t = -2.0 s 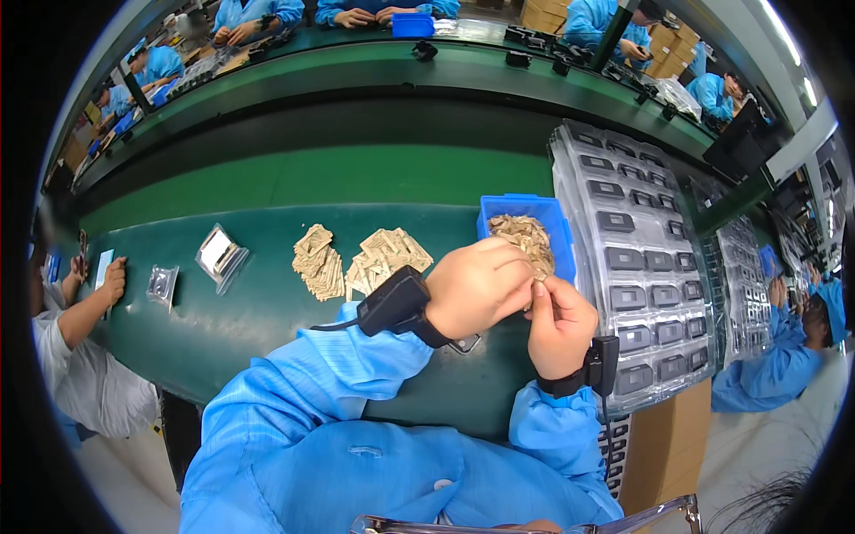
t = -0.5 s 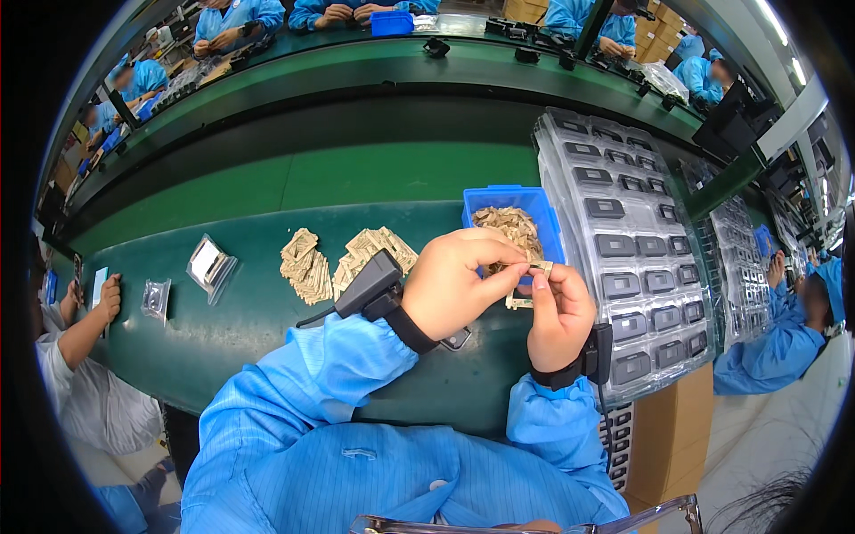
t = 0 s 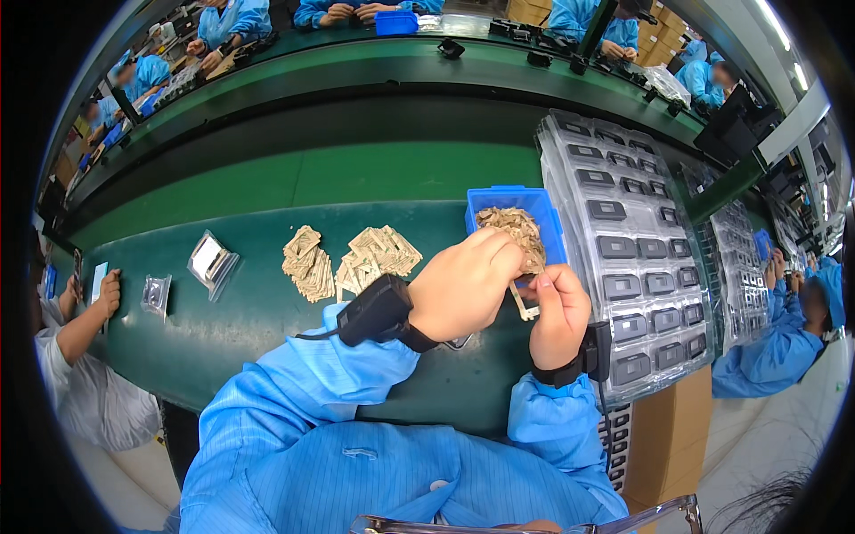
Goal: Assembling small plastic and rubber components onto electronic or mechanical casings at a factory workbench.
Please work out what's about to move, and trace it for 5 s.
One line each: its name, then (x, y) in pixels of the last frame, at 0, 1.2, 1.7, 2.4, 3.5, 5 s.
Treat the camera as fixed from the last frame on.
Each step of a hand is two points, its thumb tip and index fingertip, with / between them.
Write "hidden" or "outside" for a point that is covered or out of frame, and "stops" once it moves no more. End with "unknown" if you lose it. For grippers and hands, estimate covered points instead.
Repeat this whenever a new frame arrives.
black plastic casing: (457, 342) (457, 342) (457, 342) (457, 342) (457, 342) (428, 334)
adhesive gasket frame with tan backing: (525, 296) (550, 245) (527, 262) (523, 267) (538, 259) (450, 335)
left hand: (505, 276)/(514, 262) (497, 247)/(513, 233) (514, 254)/(521, 242) (521, 273)/(516, 260) (504, 258)/(504, 240) (429, 361)/(440, 324)
right hand: (539, 277)/(529, 280) (543, 269)/(539, 264) (536, 276)/(542, 249) (532, 275)/(537, 264) (547, 273)/(551, 263) (464, 351)/(465, 329)

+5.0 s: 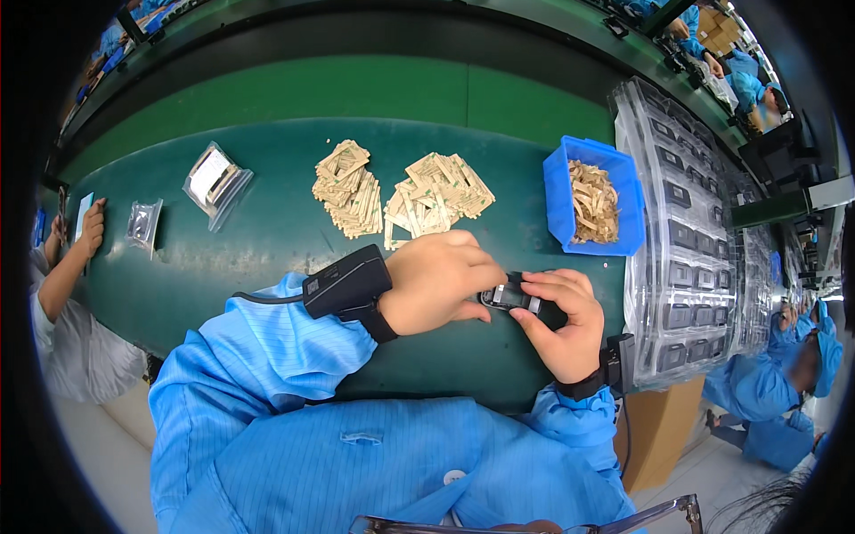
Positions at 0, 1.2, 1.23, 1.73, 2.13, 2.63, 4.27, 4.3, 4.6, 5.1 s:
left hand: (480, 320)/(501, 280) (479, 313)/(495, 290) (479, 311)/(494, 291) (480, 335)/(490, 314) (497, 271)/(509, 250) (492, 285)/(511, 260) (539, 232)/(527, 200) (538, 232)/(523, 199) (533, 222)/(516, 204) (573, 199)/(565, 196)
right hand: (519, 313)/(527, 289) (515, 316)/(524, 288) (515, 315)/(524, 288) (527, 296)/(545, 269) (520, 284)/(525, 268) (511, 301)/(527, 281) (554, 235)/(557, 220) (555, 242)/(559, 228) (552, 254)/(563, 238) (571, 264)/(592, 242)

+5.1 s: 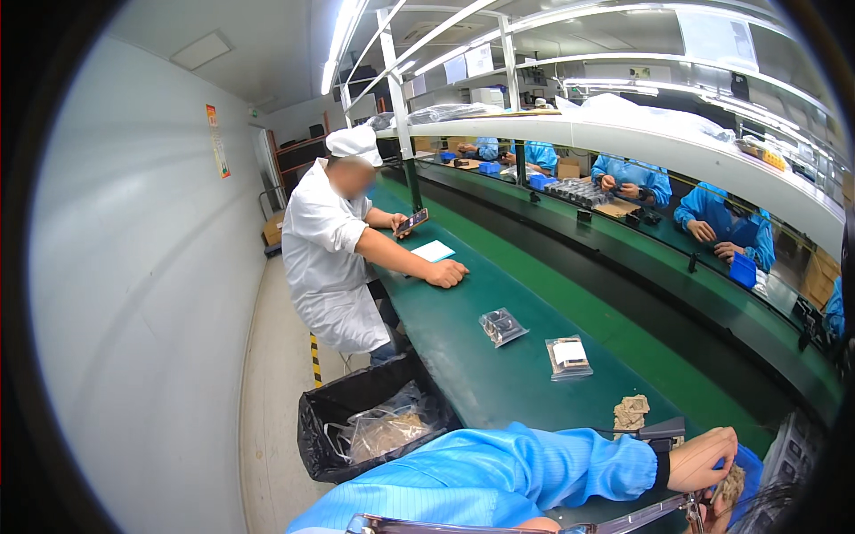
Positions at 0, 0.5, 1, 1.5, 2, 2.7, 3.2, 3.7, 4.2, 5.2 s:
black plastic casing: hidden (740, 502) (728, 504) (712, 504) (711, 509) (710, 518) (703, 521) (705, 507) (716, 500) (723, 516)
left hand: (721, 473)/(718, 469) (727, 468)/(728, 463) (720, 484)/(738, 468) (710, 505)/(724, 496) (709, 509)/(720, 503) (708, 509)/(720, 502) (707, 512)/(704, 498) (720, 492)/(724, 485) (716, 482)/(725, 475) (714, 479)/(717, 475)
right hand: (697, 512)/(715, 501) (739, 515)/(746, 508) (740, 523)/(742, 504) (723, 514)/(723, 505) (720, 518)/(721, 510) (729, 522)/(721, 514) (720, 519)/(712, 503) (714, 506)/(719, 499) (707, 510)/(726, 491) outside/(721, 524)

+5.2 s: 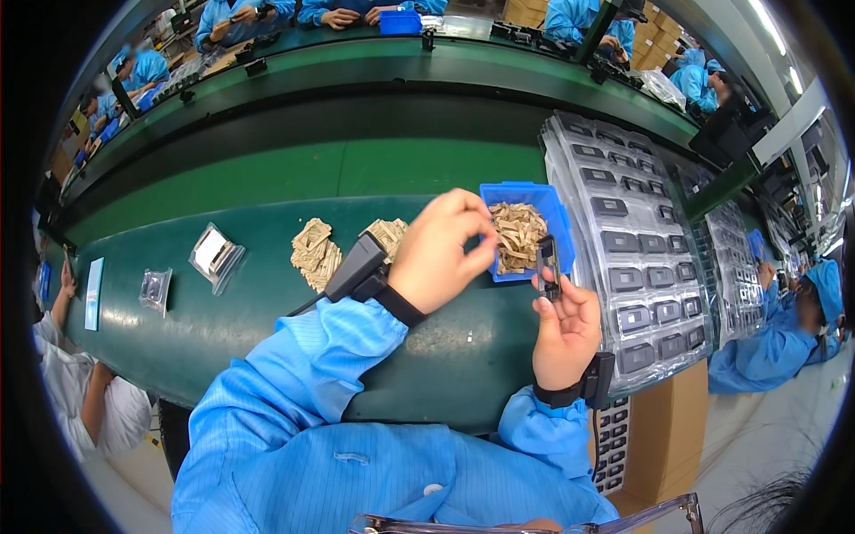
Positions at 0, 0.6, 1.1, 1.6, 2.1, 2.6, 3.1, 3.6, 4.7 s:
black plastic casing: (549, 268) (564, 270) (558, 271) (551, 272) (543, 272) (542, 275) (560, 273) (585, 277) (546, 306)
left hand: (489, 243)/(488, 236) (530, 261)/(536, 252) (542, 292)/(540, 280) (540, 295)/(543, 287) (542, 299)/(547, 288) (544, 296)/(546, 285) (539, 289)/(540, 281) (498, 231)/(504, 224) (536, 302)/(549, 287)
right hand: (539, 301)/(557, 278) (541, 296)/(560, 273) (536, 303)/(551, 280) (533, 309)/(553, 293) (538, 310)/(558, 297) (540, 306)/(559, 292) (536, 305)/(556, 288) (554, 294)/(574, 273) (562, 302)/(557, 295)

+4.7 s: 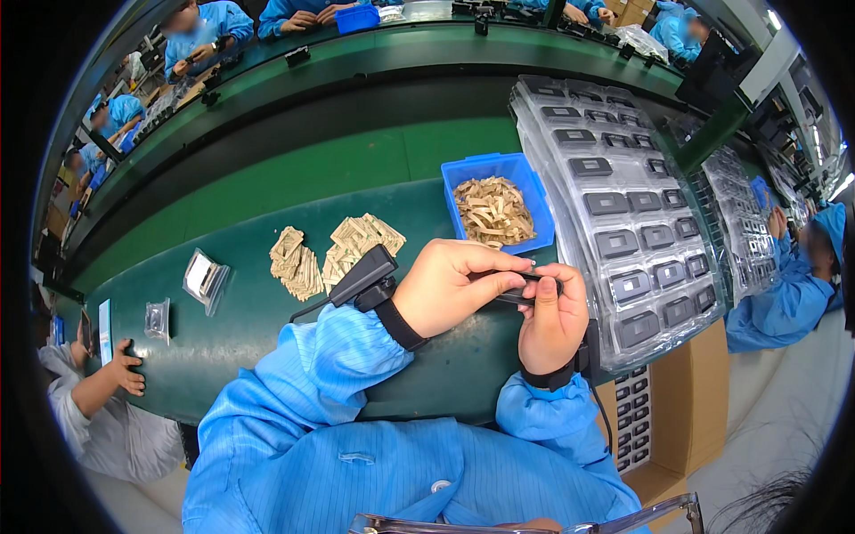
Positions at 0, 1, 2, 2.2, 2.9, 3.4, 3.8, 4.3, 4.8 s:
black plastic casing: (509, 287) (522, 283) (639, 164) (628, 163) stops
black plastic casing: hidden hidden hidden hidden (618, 240) (449, 333) stops
adhesive gasket frame with tan backing: hidden hidden hidden hidden hidden (356, 245) (474, 249) (502, 247) (521, 225)
left hand: (514, 281)/(526, 263) (502, 272)/(505, 271) (445, 347)/(452, 335) (448, 348)/(453, 341) (356, 258)/(343, 246) (354, 255)/(354, 243) (459, 243)/(464, 230) (490, 235)/(489, 219) (491, 259)/(501, 241)
right hand: (544, 278)/(539, 271) (569, 264)/(535, 260) (650, 158)/(659, 159) (647, 168)/(657, 173) (617, 238)/(625, 250) (449, 309)/(453, 285) (480, 237)/(472, 231) (508, 235)/(500, 233) (537, 222)/(532, 224)

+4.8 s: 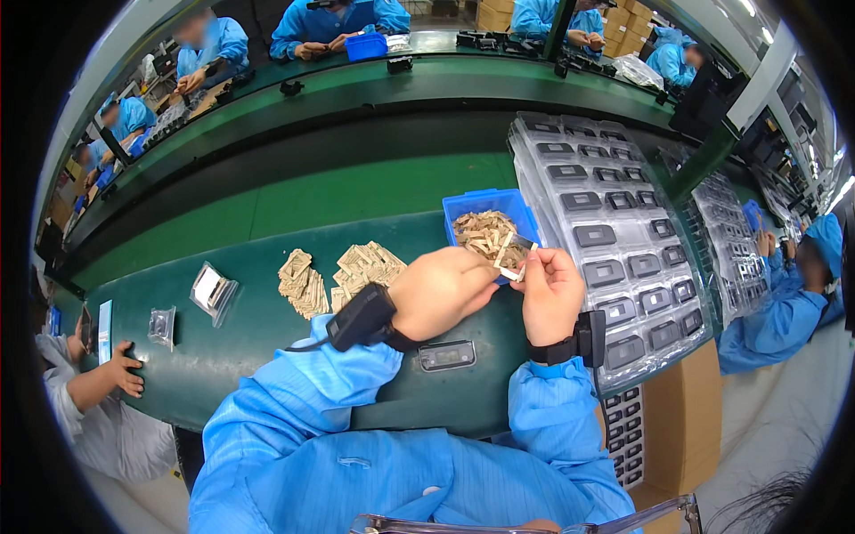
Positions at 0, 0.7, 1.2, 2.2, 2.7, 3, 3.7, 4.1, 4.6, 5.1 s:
adhesive gasket frame with tan backing: (514, 256) (476, 251) (497, 258) (453, 335) (446, 357) (448, 356) hidden hidden hidden hidden
left hand: (486, 287)/(495, 271) (456, 259)/(453, 263) (472, 273)/(470, 276) (451, 363)/(457, 328) (433, 384)/(439, 350) (428, 387)/(435, 355) (430, 386)/(438, 357) (428, 381)/(434, 352) (430, 382)/(442, 367) (432, 338)/(440, 316)
right hand: (530, 253)/(525, 255) (473, 274)/(476, 257) (502, 282)/(502, 268) (466, 355)/(462, 338) (462, 377)/(464, 342) (468, 375)/(462, 338) (469, 374)/(464, 336) (469, 374)/(465, 336) (469, 373)/(463, 334) (468, 343)/(470, 329)

